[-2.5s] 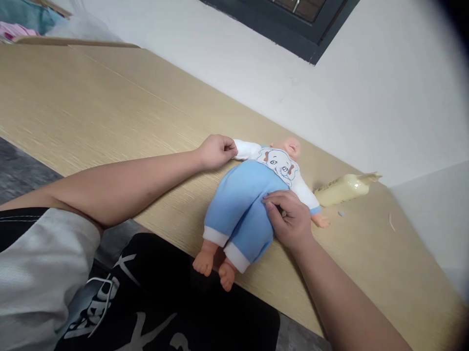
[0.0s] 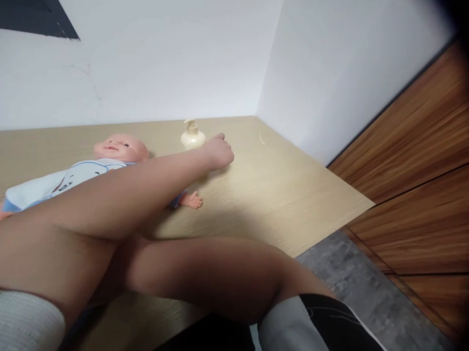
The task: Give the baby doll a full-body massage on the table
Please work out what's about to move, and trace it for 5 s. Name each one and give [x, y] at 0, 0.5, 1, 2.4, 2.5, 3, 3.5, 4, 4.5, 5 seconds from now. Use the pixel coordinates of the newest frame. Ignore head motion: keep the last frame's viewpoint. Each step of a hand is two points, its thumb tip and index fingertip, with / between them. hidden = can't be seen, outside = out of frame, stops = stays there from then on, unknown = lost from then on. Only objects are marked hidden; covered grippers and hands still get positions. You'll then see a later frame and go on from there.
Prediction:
left hand: [219, 160]/[220, 163] [218, 153]/[219, 159] [205, 152]/[209, 157] [25, 187]/[37, 183] [27, 187]/[38, 183] [29, 188]/[43, 185] [25, 190]/[41, 187] [27, 190]/[43, 186] [27, 189]/[44, 185] [23, 189]/[43, 186]

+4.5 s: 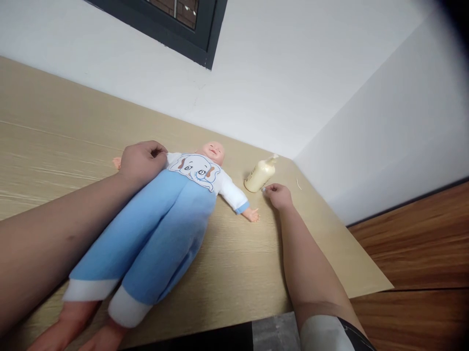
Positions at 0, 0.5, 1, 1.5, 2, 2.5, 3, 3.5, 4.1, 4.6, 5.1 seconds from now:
right hand: [267, 190]/[267, 192] [273, 191]/[270, 189] [275, 197]/[267, 192] [270, 191]/[272, 182] [274, 191]/[273, 180] [268, 191]/[270, 181] [267, 191]/[270, 182] [272, 191]/[271, 183] [272, 191]/[268, 183] stops

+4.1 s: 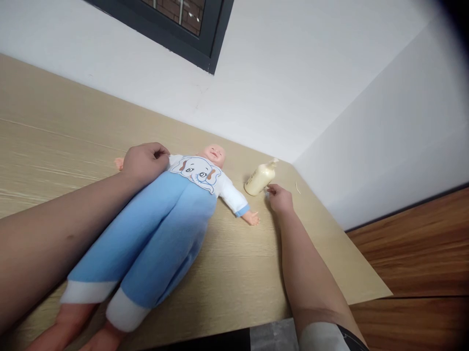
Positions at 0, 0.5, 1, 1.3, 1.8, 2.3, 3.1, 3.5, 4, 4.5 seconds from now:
right hand: [271, 195]/[268, 186] [268, 196]/[268, 188] [268, 195]/[266, 189] [268, 193]/[268, 187] [273, 197]/[267, 193] [270, 195]/[269, 195] [269, 194]/[268, 193] [267, 197]/[261, 194] [274, 196]/[270, 190] [273, 199]/[265, 196]

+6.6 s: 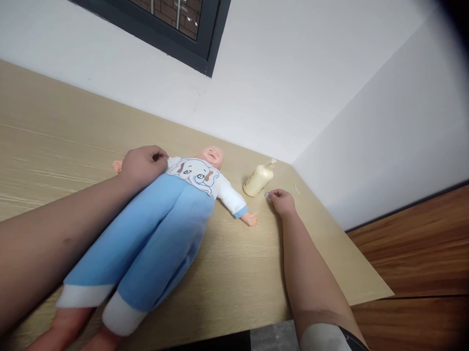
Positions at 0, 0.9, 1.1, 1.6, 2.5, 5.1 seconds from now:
baby doll in blue and white outfit: [174, 204] [174, 204] [174, 204] [174, 204] [174, 204] [188, 227]
left hand: [164, 161]/[168, 162] [165, 162]/[168, 162] [165, 162]/[168, 162] [164, 163]/[168, 163] [182, 157]/[179, 143] [201, 156]/[195, 151]
right hand: [270, 195]/[269, 197] [270, 195]/[268, 197] [271, 194]/[269, 196] [264, 196]/[265, 198] [292, 178]/[285, 184] [205, 160]/[209, 154]

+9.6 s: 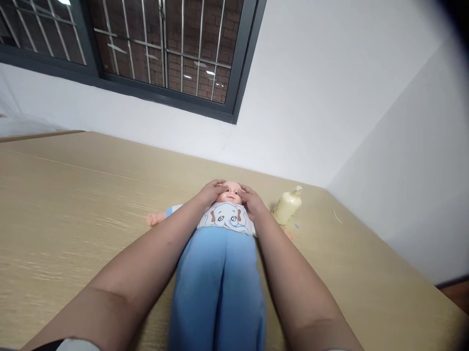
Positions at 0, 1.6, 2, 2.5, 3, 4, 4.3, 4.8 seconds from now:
left hand: [230, 188]/[227, 183] [232, 200]/[232, 185] [228, 193]/[229, 186] [232, 200]/[231, 183] [231, 194]/[229, 182] [233, 199]/[232, 183] [232, 198]/[232, 182] [229, 195]/[231, 182]
right hand: [236, 191]/[236, 185] [230, 202]/[239, 182] [239, 198]/[238, 183] [230, 201]/[239, 182] [232, 198]/[238, 182] [230, 200]/[238, 182] [233, 200]/[238, 182] [239, 198]/[238, 182]

